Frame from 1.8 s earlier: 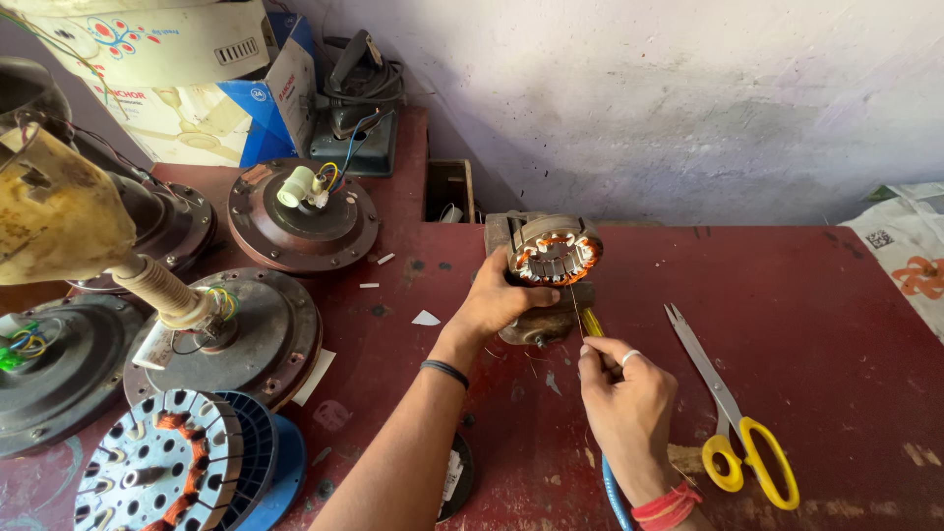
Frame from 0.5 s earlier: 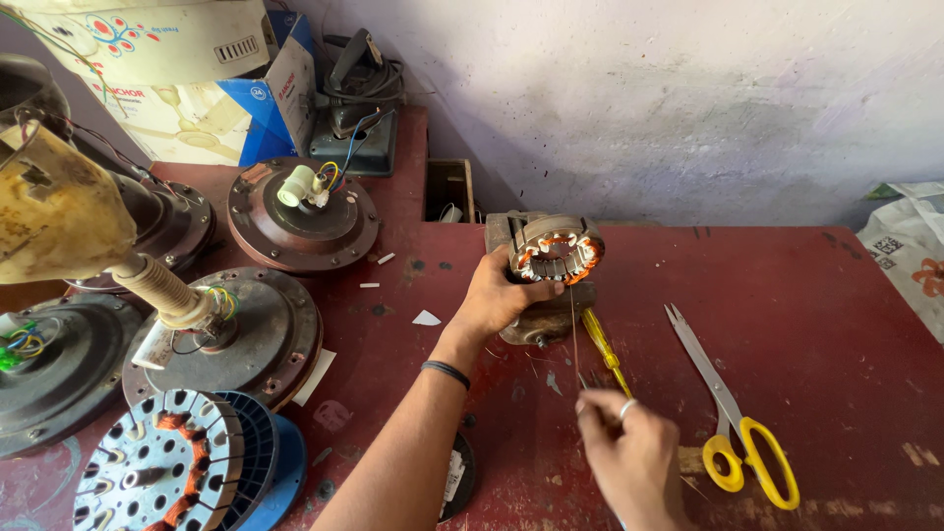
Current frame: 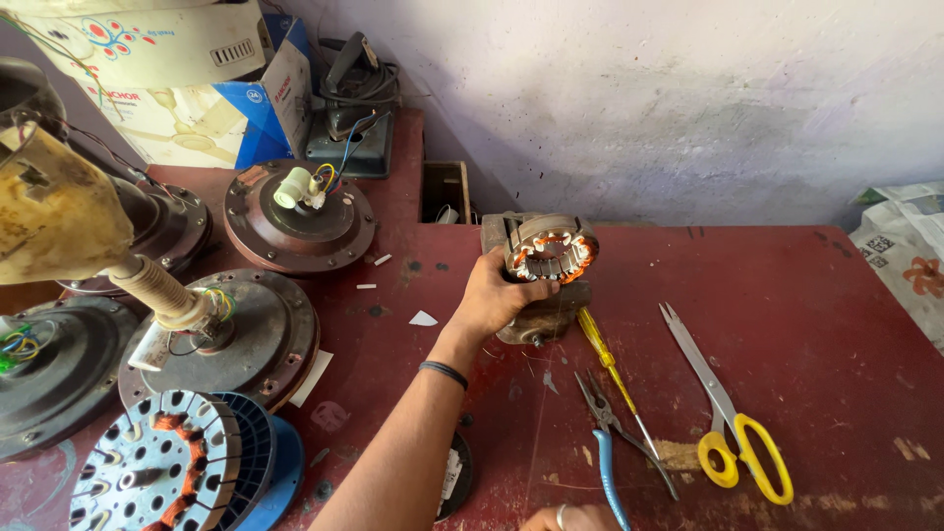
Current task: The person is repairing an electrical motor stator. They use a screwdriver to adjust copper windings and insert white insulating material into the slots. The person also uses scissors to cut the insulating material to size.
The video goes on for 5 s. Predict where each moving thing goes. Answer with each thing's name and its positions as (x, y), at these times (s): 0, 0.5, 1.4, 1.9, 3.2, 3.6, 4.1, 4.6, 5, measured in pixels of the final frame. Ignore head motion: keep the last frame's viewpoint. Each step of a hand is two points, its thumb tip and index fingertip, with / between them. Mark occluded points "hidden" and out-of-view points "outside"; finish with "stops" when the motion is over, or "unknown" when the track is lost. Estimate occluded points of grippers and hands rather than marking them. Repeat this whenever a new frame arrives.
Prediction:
thin copper wire strand: (543, 406) (550, 331) (550, 331) (550, 331) (544, 354) (538, 353) (590, 393) (576, 248) (558, 253)
left hand: (555, 290)/(549, 256) (553, 290)/(550, 243) (557, 286)/(548, 251) (552, 285)/(542, 244) (565, 292)/(541, 237) (556, 296)/(544, 237) (548, 294)/(540, 237) (545, 290)/(542, 238) (551, 272)/(544, 244)
right hand: outside/(521, 516) (600, 365)/(605, 357) (562, 277)/(581, 223) (565, 284)/(569, 231) (553, 353)/(551, 341) (542, 315)/(547, 312) (561, 319)/(563, 312) (562, 256)/(564, 249) (567, 273)/(578, 265)

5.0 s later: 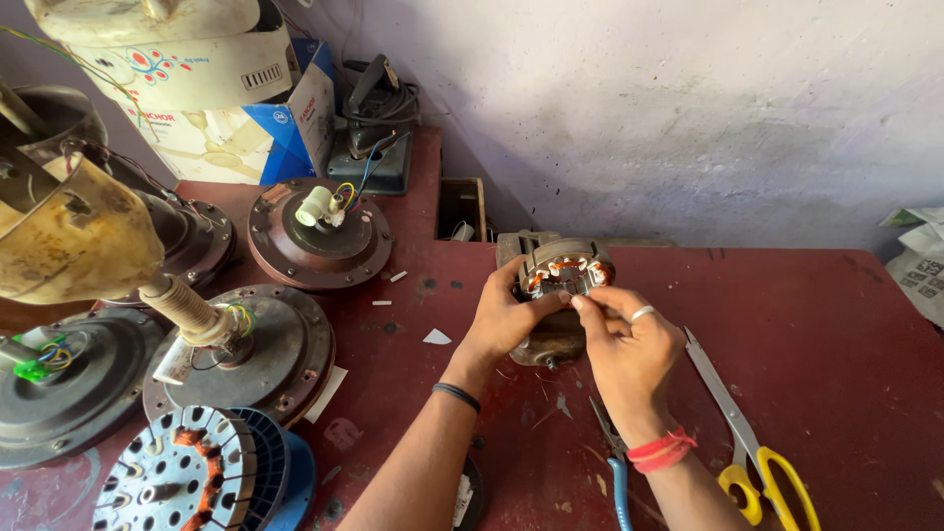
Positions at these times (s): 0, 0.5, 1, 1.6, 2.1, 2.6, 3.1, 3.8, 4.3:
thin copper wire strand: (572, 299) (571, 359) (575, 298) (575, 307) (577, 302) (571, 307) (566, 303) (556, 321) (545, 349)
left hand: (567, 295)/(560, 266) (549, 297)/(562, 262) (562, 300)/(565, 268) (553, 293)/(554, 267) (560, 289)/(555, 267) (551, 294)/(554, 266) (536, 297)/(559, 276) (526, 295)/(537, 294) (491, 255)/(531, 250)
right hand: (582, 297)/(594, 289) (579, 311)/(582, 299) (582, 293)/(587, 280) (582, 304)/(586, 294) (584, 300)/(586, 288) (584, 312)/(577, 294) (572, 305)/(568, 285) (560, 303)/(562, 279) (560, 296)/(562, 285)

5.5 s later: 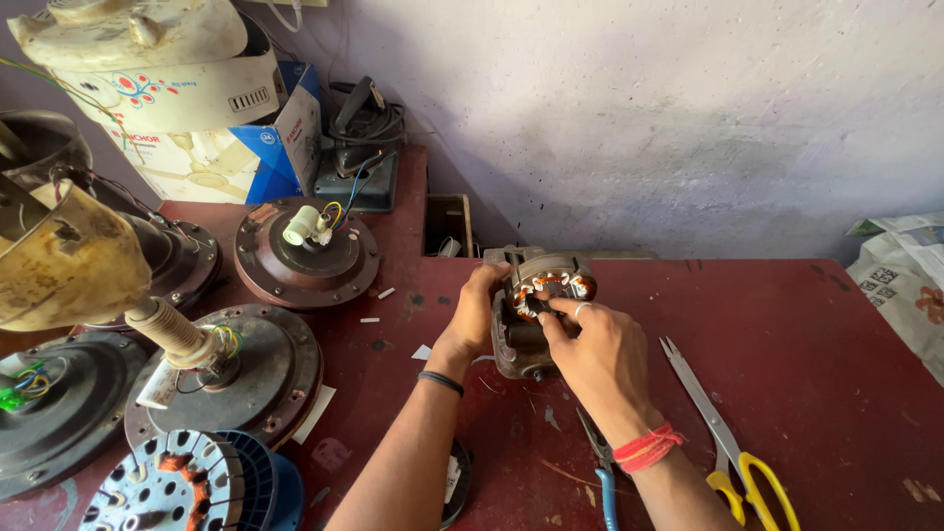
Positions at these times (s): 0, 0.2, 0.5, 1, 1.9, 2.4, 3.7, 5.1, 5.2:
thin copper wire strand: (540, 313) (540, 312) (544, 310) (543, 319) (543, 338) (562, 334) (570, 327) (572, 341) (571, 342)
left hand: (502, 261)/(528, 276) (505, 262)/(538, 277) (504, 269)/(533, 280) (497, 261)/(542, 287) (539, 322)/(547, 295) (549, 324)/(549, 290) (557, 328)/(557, 296) (556, 326)/(560, 286) (555, 326)/(560, 285)
right hand: (544, 314)/(551, 297) (545, 311)/(548, 301) (549, 312)/(550, 306) (546, 322)/(551, 313) (545, 344)/(550, 317) (563, 345)/(570, 323) (571, 334)/(576, 331) (573, 355)/(575, 356) (573, 357)/(574, 357)

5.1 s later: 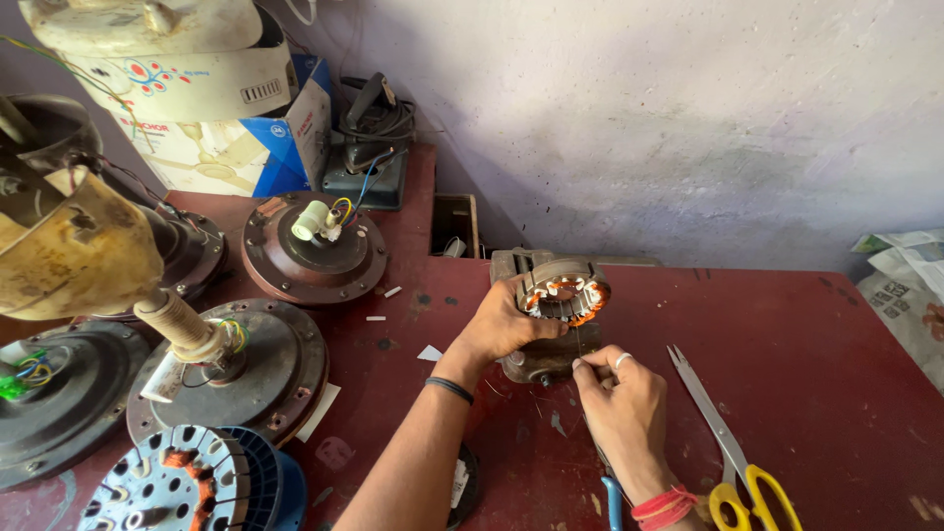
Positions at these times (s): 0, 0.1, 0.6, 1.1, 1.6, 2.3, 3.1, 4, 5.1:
thin copper wire strand: (578, 348) (577, 349) (574, 374) (573, 334) (568, 322) (573, 332) (560, 365) (546, 394) (551, 350)
left hand: (563, 332)/(567, 293) (562, 332)/(568, 291) (561, 331)/(560, 284) (543, 314)/(558, 291) (543, 312)/(548, 293) (562, 331)/(559, 290) (558, 339)/(560, 291) (562, 335)/(563, 297) (561, 332)/(562, 297)
right hand: (579, 363)/(580, 363) (578, 364)/(580, 364) (578, 394)/(579, 395) (573, 341)/(581, 333) (570, 328)/(576, 317) (576, 336)/(582, 329) (553, 524)/(550, 502) (519, 486)/(515, 488) (557, 353)/(560, 344)

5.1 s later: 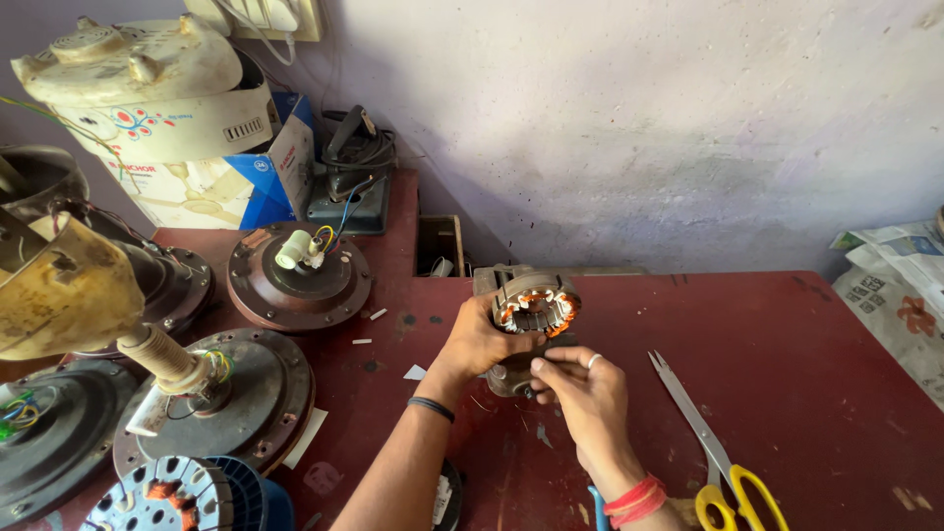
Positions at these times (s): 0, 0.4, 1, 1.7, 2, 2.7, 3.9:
thin copper wire strand: (533, 360) (545, 396) (540, 346) (555, 356) (551, 340) (540, 457) (526, 445)
left hand: (540, 342)/(540, 307) (540, 345)/(537, 311) (549, 344)/(546, 296) (539, 347)/(545, 305) (535, 343)/(530, 293) (511, 336)/(531, 289) (518, 336)/(533, 292)
right hand: (537, 362)/(542, 354) (544, 473)/(534, 455) (539, 349)/(542, 350) (567, 363)/(562, 356) (558, 347)/(552, 326) (546, 349)/(547, 308) (527, 345)/(532, 334)

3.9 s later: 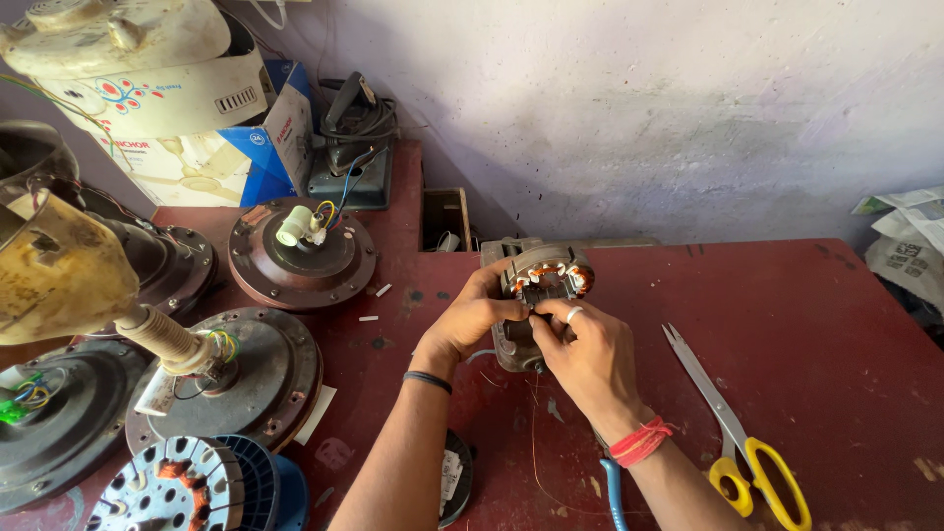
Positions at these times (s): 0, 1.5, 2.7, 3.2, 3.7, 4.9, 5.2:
thin copper wire strand: (534, 420) (544, 412) (560, 313) (565, 317) stops
left hand: (525, 311)/(540, 265) (512, 314)/(538, 265) (501, 312)/(528, 278) (549, 316)/(546, 279) stops
right hand: (535, 319)/(540, 309) (543, 331)/(548, 309) (562, 316)/(566, 307) (566, 322)/(573, 314) stops

